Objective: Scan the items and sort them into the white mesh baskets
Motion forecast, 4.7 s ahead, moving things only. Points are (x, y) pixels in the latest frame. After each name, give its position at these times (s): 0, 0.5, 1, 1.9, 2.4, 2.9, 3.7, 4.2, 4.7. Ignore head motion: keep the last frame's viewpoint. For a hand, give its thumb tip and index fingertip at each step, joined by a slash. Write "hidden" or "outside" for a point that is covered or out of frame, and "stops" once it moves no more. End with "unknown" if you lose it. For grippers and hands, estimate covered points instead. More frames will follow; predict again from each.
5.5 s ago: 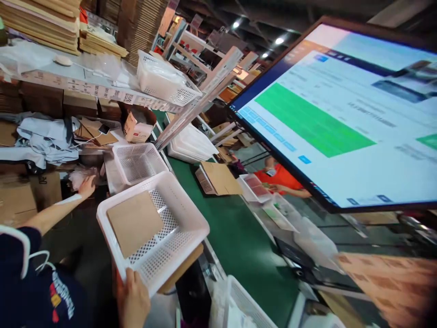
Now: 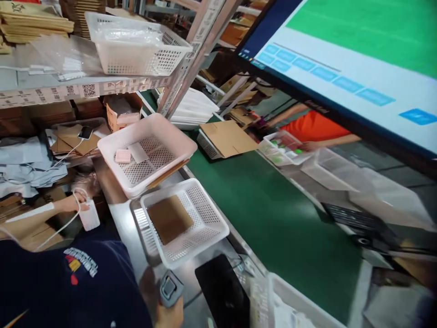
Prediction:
gray handheld barcode scanner: (170, 289) (171, 281) (168, 283) outside (228, 315) (196, 255) (194, 225) (178, 234) (174, 236)
flat white labeled packet: (138, 152) (138, 152) (138, 152) (138, 152) (138, 150) (156, 152) (196, 191) (171, 217) (171, 217)
left hand: (92, 207)/(84, 207) (110, 178)/(106, 184) (103, 186)/(106, 182) (112, 140)/(112, 134) (134, 156)/(137, 144) (156, 154)/(160, 153) (212, 185)/(213, 180) (128, 162)/(134, 151) unknown
right hand: (161, 291)/(171, 293) (161, 285)/(171, 288) (157, 286)/(168, 291) (205, 300)/(217, 318) (206, 288)/(216, 300) (188, 258)/(195, 253) (186, 236)/(194, 234) (173, 242)/(175, 242) (169, 243)/(172, 242)

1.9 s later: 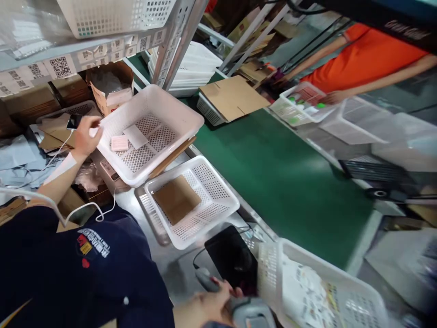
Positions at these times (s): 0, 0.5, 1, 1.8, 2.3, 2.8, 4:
gray handheld barcode scanner: (251, 315) (243, 291) (208, 239) (204, 210) (187, 218) (183, 219) (223, 222)
flat white labeled packet: (135, 136) (134, 136) (154, 136) (203, 171) (179, 201) stops
small pink box: (119, 143) (119, 143) (119, 143) (119, 143) (119, 144) hidden (234, 157)
left hand: (102, 131)/(100, 124) (130, 144)/(132, 129) (154, 139)/(158, 137) (222, 165)/(222, 159) (124, 152)/(129, 138) unknown
right hand: (219, 279)/(232, 293) (220, 269)/(230, 277) (199, 242)/(206, 237) (195, 223)/(204, 219) (183, 226)/(185, 225) (178, 227)/(181, 225) (209, 223)/(217, 222)

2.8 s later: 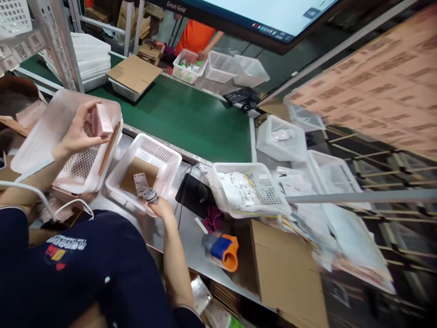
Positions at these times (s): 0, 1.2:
gray handheld barcode scanner: (150, 195) (163, 181)
right hand: (150, 204)/(152, 200) (155, 188)/(160, 183)

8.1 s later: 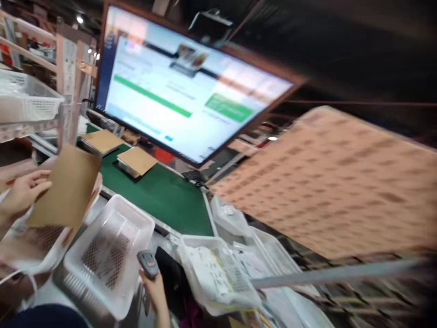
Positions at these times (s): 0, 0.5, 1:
gray handheld barcode scanner: hidden (161, 281) (142, 264)
brown cardboard sheet: (66, 189) (114, 252) (114, 252)
left hand: (68, 183)/(74, 174) (60, 187)/(65, 186) (29, 198)/(31, 198)

